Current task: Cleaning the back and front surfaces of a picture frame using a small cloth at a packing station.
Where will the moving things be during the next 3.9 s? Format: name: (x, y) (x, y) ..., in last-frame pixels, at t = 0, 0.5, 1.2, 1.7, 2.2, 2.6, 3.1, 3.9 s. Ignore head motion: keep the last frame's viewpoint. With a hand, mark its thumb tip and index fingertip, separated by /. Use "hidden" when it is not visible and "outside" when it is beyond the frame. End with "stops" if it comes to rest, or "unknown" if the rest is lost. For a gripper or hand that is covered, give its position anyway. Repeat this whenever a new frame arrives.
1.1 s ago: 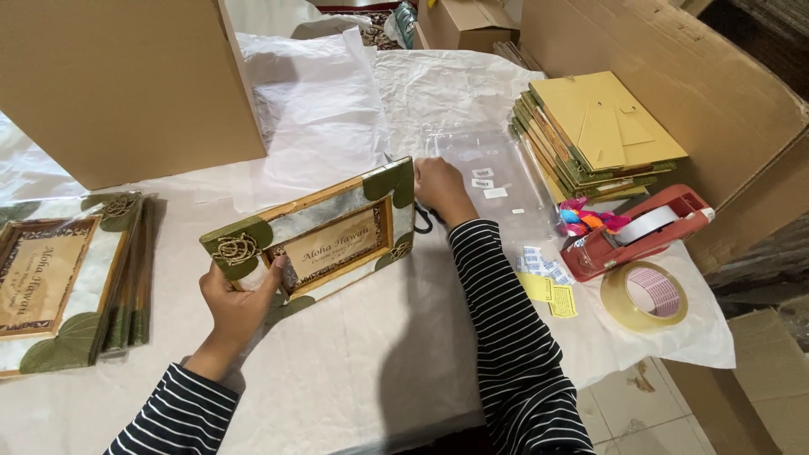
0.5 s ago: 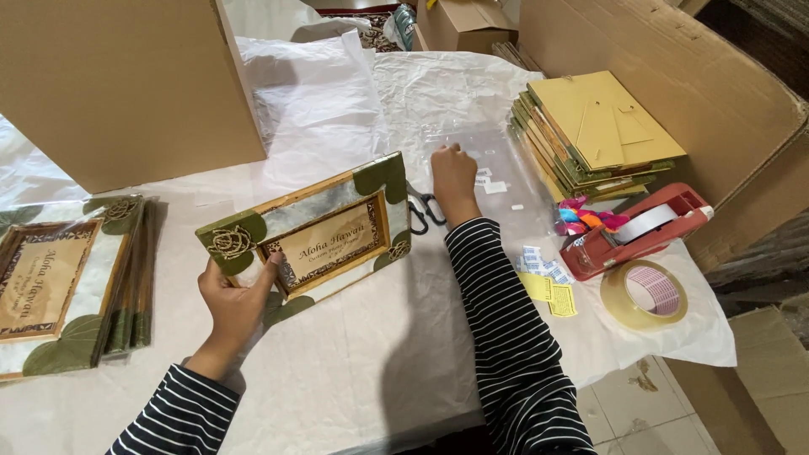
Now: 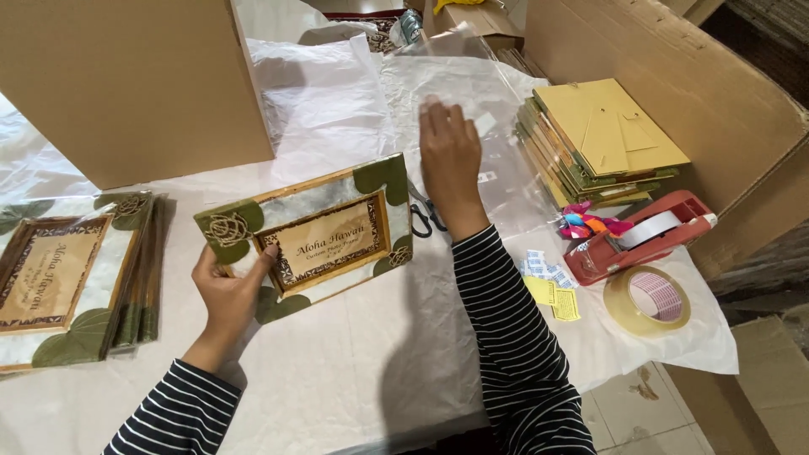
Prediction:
leaf-decorated picture frame: (312, 240) (246, 197) (267, 211) (271, 209) (263, 208) (259, 206) (271, 216) (280, 221)
clear plastic bag: (470, 120) (357, 252) (386, 270) (386, 270) (388, 253) (411, 119) (447, 41) (471, 16)
black-handled scissors: (421, 207) (421, 207) (427, 188) (471, 191) stops
left hand: (283, 246)/(256, 237) (200, 212)/(173, 208) (229, 220)/(199, 219) (230, 218)/(198, 223) (223, 214)/(187, 224) (221, 216)/(191, 222) (240, 220)/(206, 226) (244, 222)/(214, 222)
right hand: (441, 126)/(424, 112) (351, 224)/(339, 212) (420, 187)/(426, 180) (455, 173)/(467, 168) (410, 214)/(410, 202) (451, 146)/(450, 137) (495, 99)/(499, 94) (515, 92)/(517, 82)

